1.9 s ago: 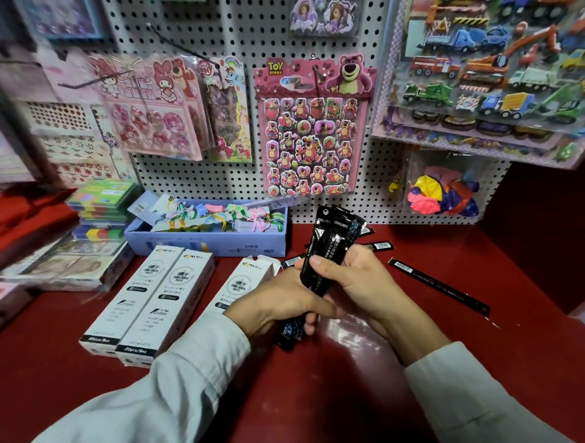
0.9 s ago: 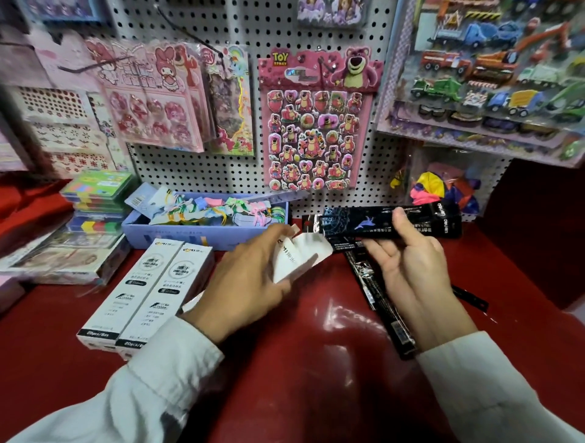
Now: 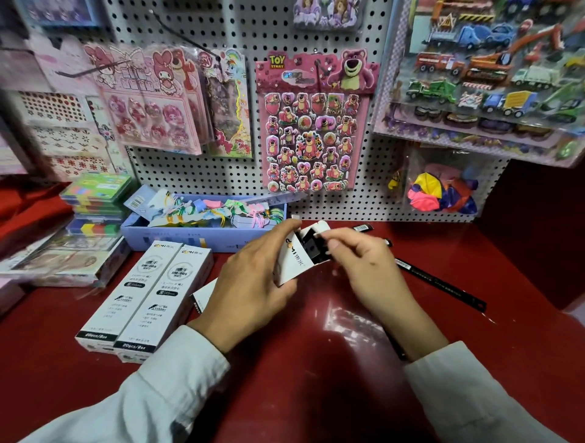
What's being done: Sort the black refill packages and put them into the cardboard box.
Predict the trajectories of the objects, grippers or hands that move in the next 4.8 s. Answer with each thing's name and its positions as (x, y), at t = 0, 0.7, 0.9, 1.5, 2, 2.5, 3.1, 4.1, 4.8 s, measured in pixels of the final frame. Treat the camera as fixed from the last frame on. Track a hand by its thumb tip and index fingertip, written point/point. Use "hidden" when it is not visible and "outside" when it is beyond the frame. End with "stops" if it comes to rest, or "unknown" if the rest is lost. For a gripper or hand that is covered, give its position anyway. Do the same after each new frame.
white cardboard refill box: (261, 271) (265, 276) (262, 281) (222, 298) stops
bunch of black refill packages: (360, 231) (360, 231) (360, 231) (360, 231) (385, 241) (376, 267) (290, 295) (261, 271) (257, 236)
bunch of black refill packages: (393, 343) (393, 343) (393, 343) (393, 343) (403, 292) (414, 289) (379, 290) stops
black refill package: (439, 284) (439, 284) (439, 284) (434, 277) (435, 271) hidden hidden hidden hidden
left hand: (293, 283)/(298, 221) (296, 291)/(309, 232) (302, 295)/(309, 233) (316, 282)/(312, 258) (363, 257)/(353, 240) (346, 282)/(345, 276) (315, 278)/(319, 295) (300, 265)/(314, 268) (284, 261)/(274, 219)
right hand: (329, 242)/(315, 239) (323, 254)/(323, 266) (318, 261)/(308, 262) (384, 291)/(396, 272) (376, 308)/(395, 270) (385, 304)/(385, 273) (328, 278)/(301, 233) (326, 267)/(317, 267) (385, 235)/(379, 235)

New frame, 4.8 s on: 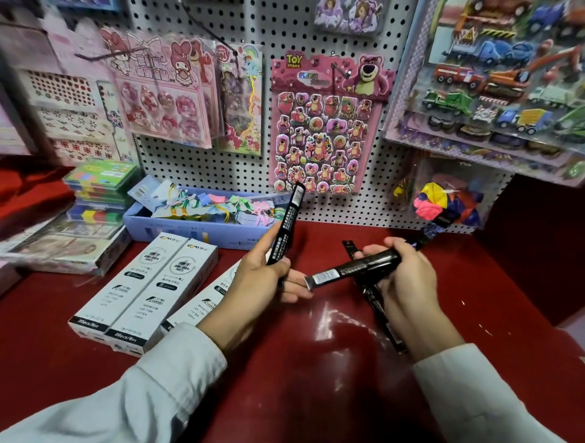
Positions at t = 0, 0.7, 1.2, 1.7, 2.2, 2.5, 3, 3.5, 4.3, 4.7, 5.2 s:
bunch of black refill packages: (283, 236) (329, 275) (321, 279) (308, 276) (298, 259) (325, 278) (304, 271) (288, 257) (310, 270) (317, 274) (326, 297)
bunch of black refill packages: (375, 300) (375, 300) (375, 300) (386, 296) (389, 313) (389, 313) (379, 286) (369, 247) hidden hidden hidden
left hand: (289, 261)/(281, 219) (303, 253)/(330, 259) (321, 306)/(325, 277) (319, 277)/(329, 283) (319, 286)/(316, 271) (330, 299)/(331, 294) (309, 276)/(320, 283) (313, 266)/(313, 263) (324, 299)/(331, 281) (330, 305)/(340, 278) (339, 319)/(345, 306)
right hand: (391, 241)/(385, 241) (305, 294)/(308, 285) (296, 273)/(291, 278) (396, 291)/(399, 290) (368, 281)/(347, 260) (317, 278)/(324, 293) (374, 294)/(385, 282) (347, 260)/(343, 248) (291, 283)/(303, 246) (298, 281)/(305, 244) (303, 275)/(308, 257)

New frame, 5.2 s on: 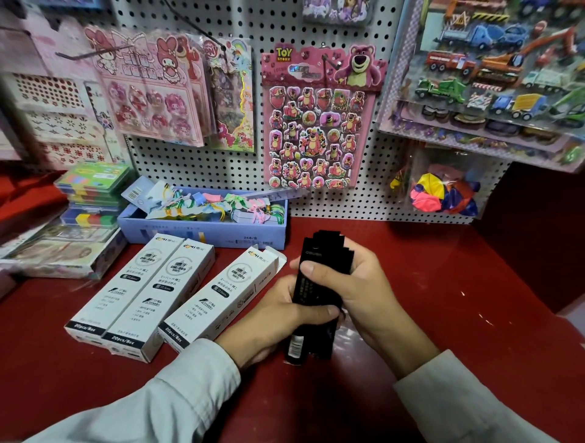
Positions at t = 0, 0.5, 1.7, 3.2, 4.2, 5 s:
white cardboard refill box: (221, 298) (221, 298) (221, 298) (288, 244) (292, 246) (289, 241)
bunch of black refill packages: (318, 292) (320, 301) (311, 279) (349, 175) (368, 142) (364, 137)
left hand: (337, 314)/(343, 301) (351, 338)/(354, 313) (333, 327)/(327, 310) (306, 244)/(301, 217) (310, 243)/(295, 223) (312, 241)/(282, 221)
right hand: (299, 271)/(303, 252) (300, 277)/(299, 249) (305, 288)/(301, 283) (356, 165)/(341, 165) (346, 149)/(342, 167) (339, 151)/(342, 168)

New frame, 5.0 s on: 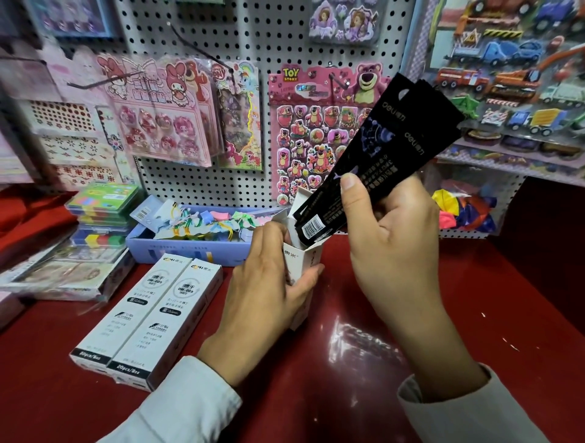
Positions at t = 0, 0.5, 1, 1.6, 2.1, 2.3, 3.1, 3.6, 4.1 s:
white cardboard refill box: (300, 269) (304, 275) (317, 279) (306, 268) (300, 269) (298, 272) (310, 323) (352, 327) (351, 318)
white cardboard refill box: (131, 309) (131, 309) (131, 309) (131, 309) (131, 309) (131, 309) (129, 318) (270, 331) (279, 321)
white cardboard refill box: (166, 320) (166, 320) (166, 320) (166, 320) (166, 320) (166, 320) (172, 320) (313, 330) (315, 320)
bunch of black refill packages: (377, 160) (315, 199) (322, 251) (312, 245) hidden hidden hidden hidden hidden
left hand: (323, 265)/(291, 244) (329, 271)/(299, 250) (340, 291)/(302, 204) (331, 277)/(303, 237) (324, 278)/(287, 207) (320, 276)/(285, 208) (179, 312)/(167, 303) (306, 398)/(298, 306) (303, 378)/(298, 294)
right hand: (351, 175)/(354, 192) (313, 200)/(323, 203) (328, 248)/(334, 249) (334, 226)/(336, 190) (307, 237)/(295, 210) (305, 239)/(289, 213) (311, 297)/(326, 274) (337, 313)/(344, 293) (333, 303)/(342, 276)

